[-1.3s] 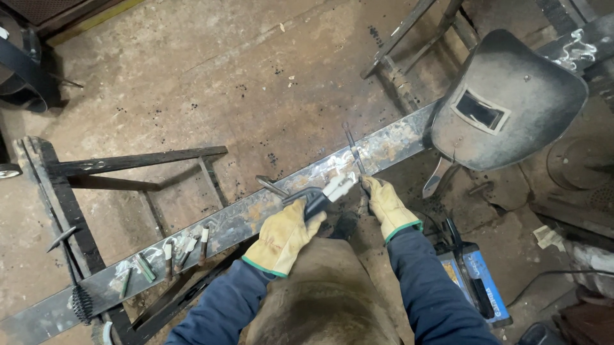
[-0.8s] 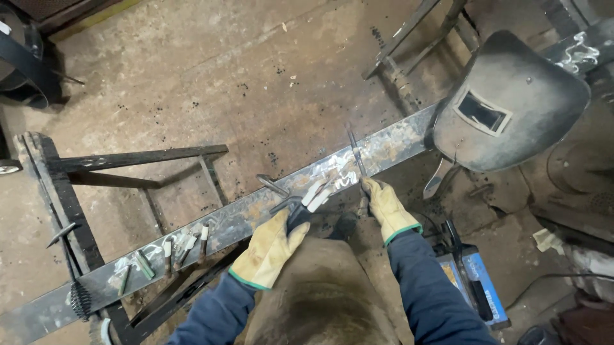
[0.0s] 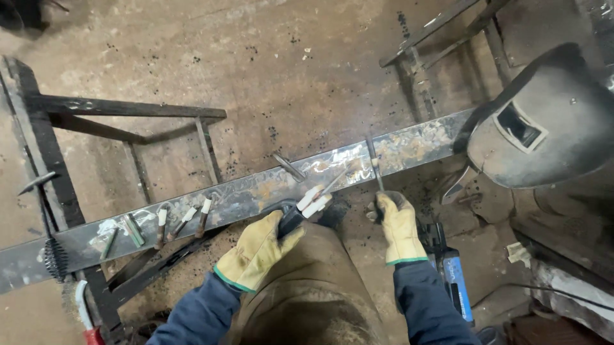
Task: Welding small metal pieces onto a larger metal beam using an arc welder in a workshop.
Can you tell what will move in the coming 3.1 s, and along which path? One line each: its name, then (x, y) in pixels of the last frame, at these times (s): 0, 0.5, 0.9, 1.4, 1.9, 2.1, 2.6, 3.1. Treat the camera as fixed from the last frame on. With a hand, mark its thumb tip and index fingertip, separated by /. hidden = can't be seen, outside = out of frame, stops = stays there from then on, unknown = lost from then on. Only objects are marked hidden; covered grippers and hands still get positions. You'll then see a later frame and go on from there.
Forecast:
black and white electrode holder: (296, 215) (319, 215) (324, 215) (326, 215) (224, 173) (227, 161) (222, 163) (222, 163)
long thin metal rod: (375, 167) (377, 166) (374, 168) (373, 167) (373, 168) (370, 168) (357, 176) (334, 181)
left hand: (272, 220)/(293, 218) (318, 232)/(302, 219) (321, 230)/(305, 217) (323, 229)/(308, 215) (247, 191)/(227, 200) (244, 176)/(219, 191) (274, 166)/(273, 161) (283, 163)/(285, 161)
right hand: (382, 195)/(379, 196) (387, 201)/(383, 195) (381, 198)/(377, 201) (383, 195)/(377, 203) (375, 203)/(371, 200) (365, 204)/(368, 203) (355, 212)/(360, 209) (334, 215)/(342, 216)

